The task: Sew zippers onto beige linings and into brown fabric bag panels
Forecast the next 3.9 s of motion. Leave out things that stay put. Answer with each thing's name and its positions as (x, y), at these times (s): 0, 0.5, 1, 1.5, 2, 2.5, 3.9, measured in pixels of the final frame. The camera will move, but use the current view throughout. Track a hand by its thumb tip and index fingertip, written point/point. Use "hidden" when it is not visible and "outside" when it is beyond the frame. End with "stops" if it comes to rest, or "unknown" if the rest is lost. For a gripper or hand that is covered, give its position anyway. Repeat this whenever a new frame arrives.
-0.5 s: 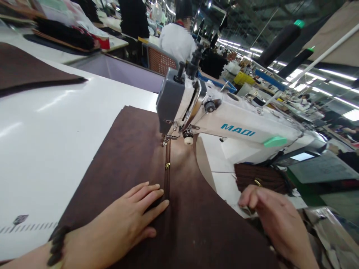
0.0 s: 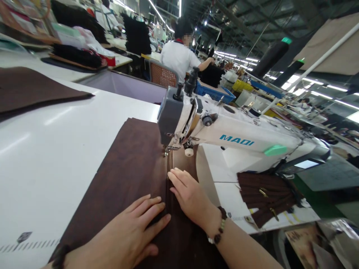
brown fabric bag panel: (154, 183) (154, 185) (154, 184) (153, 172) (155, 161) (155, 160) (155, 157)
beige lining with zipper: (204, 172) (205, 172) (205, 172) (203, 165) (203, 162) stops
left hand: (153, 242)/(169, 221) (156, 244)/(170, 220) (165, 238)/(172, 214) (164, 211)/(171, 196) (163, 192)/(170, 180) (163, 193)/(167, 181) (168, 190)/(170, 174)
right hand: (174, 185)/(166, 174) (173, 188)/(168, 176) (172, 184)/(169, 172) (172, 172)/(170, 161) (172, 161)/(169, 153) (172, 164)/(169, 155) (172, 161)/(167, 155)

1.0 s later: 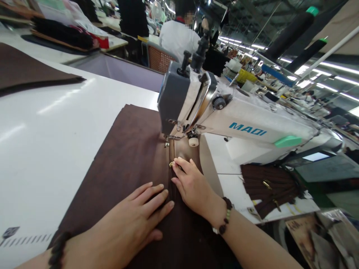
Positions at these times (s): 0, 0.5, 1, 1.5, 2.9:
brown fabric bag panel: (154, 176) (154, 163) (155, 152) (156, 151) (155, 148)
beige lining with zipper: (208, 164) (206, 157) (206, 154) stops
left hand: (167, 231)/(174, 207) (166, 204)/(172, 188) (164, 184)/(171, 172) (165, 186)/(168, 173) (170, 183)/(171, 166)
right hand: (174, 177)/(170, 164) (174, 164)/(171, 152) (173, 152)/(170, 144) (174, 156)/(170, 147) (174, 152)/(168, 146)

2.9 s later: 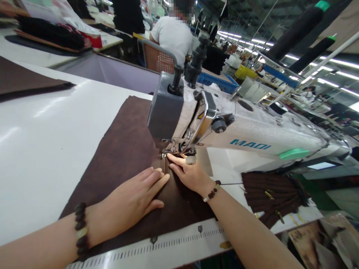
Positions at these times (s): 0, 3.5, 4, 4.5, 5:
brown fabric bag panel: (150, 161) (191, 171) (194, 172) (196, 168) (198, 164)
beige lining with zipper: (204, 161) (198, 208) (198, 208) (195, 212) (186, 219)
left hand: (167, 201)/(168, 180) (152, 172)/(161, 173) (161, 170)/(165, 174) unknown

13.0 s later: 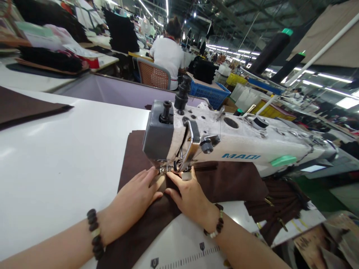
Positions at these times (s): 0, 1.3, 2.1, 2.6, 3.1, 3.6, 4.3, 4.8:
brown fabric bag panel: (177, 190) (178, 189) (171, 227) (167, 226) (167, 224) (166, 221) (166, 221) (167, 230)
left hand: (161, 192)/(161, 181) (161, 185)/(159, 183) (160, 197)/(162, 184) (161, 203)/(164, 183) (164, 209)/(168, 187) (164, 205)/(168, 188) (165, 205)/(168, 189) (156, 235)/(155, 230)
right hand: (166, 190)/(165, 174) (165, 184)/(166, 172) (175, 198)/(168, 186) (171, 197)/(165, 181) (171, 197)/(164, 181) (170, 196)/(164, 179) (170, 194)/(164, 178) (174, 192)/(164, 199)

